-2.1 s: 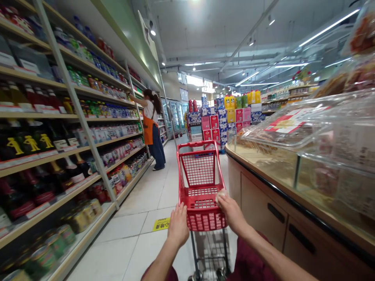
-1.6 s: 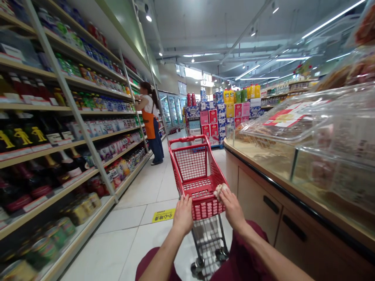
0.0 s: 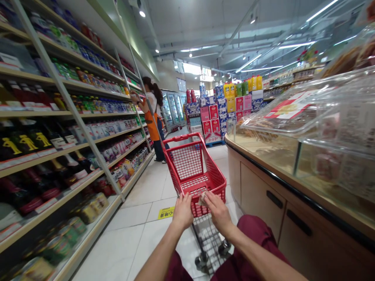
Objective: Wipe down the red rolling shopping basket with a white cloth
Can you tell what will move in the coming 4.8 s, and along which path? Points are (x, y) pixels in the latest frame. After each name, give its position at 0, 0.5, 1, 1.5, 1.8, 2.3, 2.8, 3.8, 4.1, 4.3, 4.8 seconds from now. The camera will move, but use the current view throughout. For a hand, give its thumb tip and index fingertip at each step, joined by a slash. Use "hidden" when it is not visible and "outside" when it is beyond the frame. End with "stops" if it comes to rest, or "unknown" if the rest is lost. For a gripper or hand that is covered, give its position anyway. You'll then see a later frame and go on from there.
white cloth: (203, 199) (221, 196) (223, 206) (213, 184) (199, 204) (196, 202) (216, 188) (221, 182) (209, 189) (217, 185) (212, 190)
right hand: (212, 210)/(203, 201) (227, 208)/(219, 197) (230, 207)/(223, 194) (218, 205)/(211, 192) (204, 217)/(194, 209) (202, 215)/(195, 208) (218, 195)/(213, 188) (222, 189)/(217, 183) (215, 196)/(207, 190) (218, 193)/(212, 187) (218, 186)/(212, 181)

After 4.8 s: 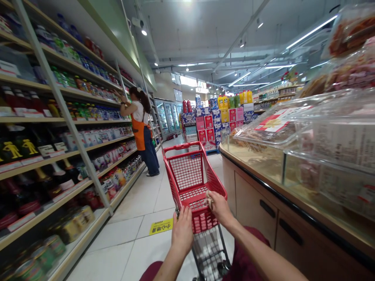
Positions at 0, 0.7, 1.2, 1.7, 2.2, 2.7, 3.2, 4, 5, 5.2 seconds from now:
white cloth: (209, 200) (218, 196) (211, 198) (197, 204) (209, 198) (210, 198) (205, 200) (219, 193) (197, 202) (211, 196)
right hand: (215, 196)/(209, 190) (219, 201)/(212, 197) (217, 205)/(208, 197) (205, 209)/(197, 202) (213, 206)/(204, 199) (221, 206)/(211, 196) (215, 208)/(205, 199) (221, 205)/(212, 196) (208, 212)/(198, 204) (212, 207)/(205, 197)

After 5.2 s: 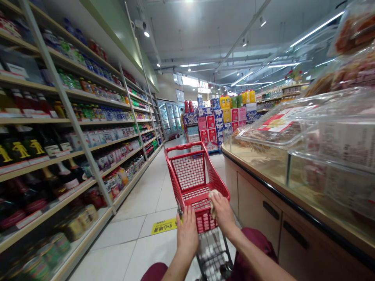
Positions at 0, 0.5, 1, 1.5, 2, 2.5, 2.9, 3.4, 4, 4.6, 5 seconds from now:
red shopping cart: (197, 192) (198, 192) (197, 191) (197, 192) (193, 195) (179, 203) (167, 209) (167, 207) (172, 205) (181, 204) (183, 201)
white cloth: (212, 197) (200, 204) (215, 196) (219, 198) (220, 198) (214, 206) (207, 193) (204, 194) (201, 195) (218, 189) (226, 181)
right hand: (213, 208)/(206, 198) (212, 212)/(201, 202) (219, 206)/(210, 196) (225, 203)/(218, 193) (226, 199)/(218, 192) (222, 212)/(212, 204) (213, 201)/(205, 194) (207, 197)/(201, 191) (212, 199)/(203, 190) (221, 193)/(214, 185) (225, 188)/(218, 180)

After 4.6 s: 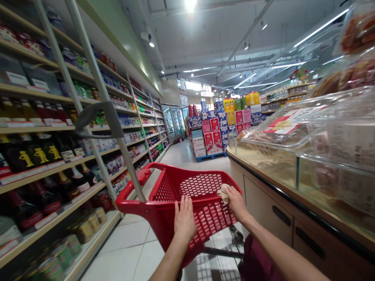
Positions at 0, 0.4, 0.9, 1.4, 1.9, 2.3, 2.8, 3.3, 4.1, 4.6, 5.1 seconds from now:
red shopping cart: (187, 206) (190, 204) (192, 205) (195, 205) (195, 204) (195, 204) (199, 207) (200, 208) (201, 213) (197, 213) (201, 212)
white cloth: (224, 192) (232, 183) (216, 193) (230, 188) (242, 190) (233, 191) (205, 198) (196, 202) (140, 147) (136, 141) (149, 175)
left hand: (193, 218)/(191, 198) (191, 217)/(188, 196) (192, 218)/(189, 197) (195, 217)/(193, 197) (196, 216)/(193, 196) (196, 216)/(193, 196) (150, 213)/(150, 196) (151, 220)/(151, 198) (153, 223)/(155, 198) stops
right hand: (227, 196)/(219, 188) (231, 191)/(224, 183) (223, 200)/(213, 191) (236, 195)/(228, 187) (241, 194)/(235, 186) (234, 195)/(228, 187) (208, 198)/(202, 193) (199, 206)/(189, 194) (145, 165)/(137, 154) (148, 165)/(135, 158) (155, 190)/(146, 185)

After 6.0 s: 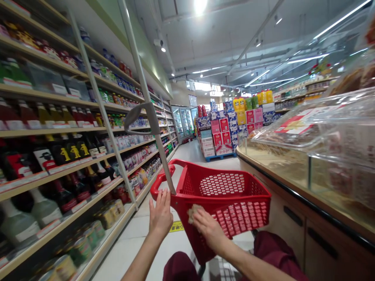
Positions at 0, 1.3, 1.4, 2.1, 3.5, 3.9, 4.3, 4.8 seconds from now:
red shopping cart: (214, 205) (209, 200) (208, 200) (207, 198) (210, 197) stops
white cloth: (193, 212) (237, 204) (241, 214) (261, 204) (234, 207) (240, 208) (231, 214) (240, 229)
left hand: (166, 210)/(169, 189) (208, 212)/(209, 194) (208, 212)/(209, 194) (209, 212)/(208, 195) (231, 216)/(233, 212) (242, 224)/(243, 215) (229, 220)/(231, 212) (234, 229)/(240, 228)
right hand: (197, 222)/(189, 216) (246, 215)/(237, 206) (248, 218)/(238, 209) (272, 212)/(262, 199) (238, 211)/(233, 198) (240, 204)/(236, 198) (233, 218)/(226, 206) (242, 238)/(231, 229)

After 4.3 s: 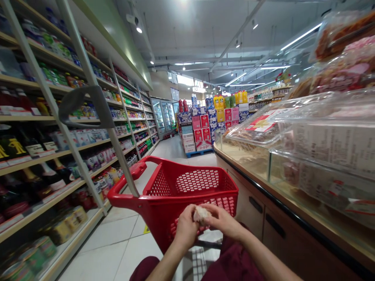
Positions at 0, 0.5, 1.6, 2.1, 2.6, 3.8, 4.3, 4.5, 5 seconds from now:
red shopping cart: (180, 200) (180, 200) (178, 202) (180, 205) (175, 210) (167, 214) (170, 210) (173, 213) (176, 208)
white cloth: (202, 215) (209, 230) (195, 196) (186, 218) (143, 204) (98, 135) (125, 158) (142, 189) (189, 195)
left hand: (200, 221)/(203, 213) (204, 230)/(210, 229) (172, 216)/(172, 197) (158, 215)/(161, 195) (122, 217)/(128, 195) (119, 223)/(129, 198) (119, 225)/(129, 198) (120, 226)/(129, 199) (124, 222)/(129, 197)
right hand: (202, 221)/(197, 207) (211, 238)/(201, 231) (201, 213)/(194, 208) (185, 222)/(179, 220) (151, 220)/(143, 218) (106, 158)/(92, 155) (113, 179)/(104, 178) (125, 207)/(117, 203) (190, 196)/(184, 193)

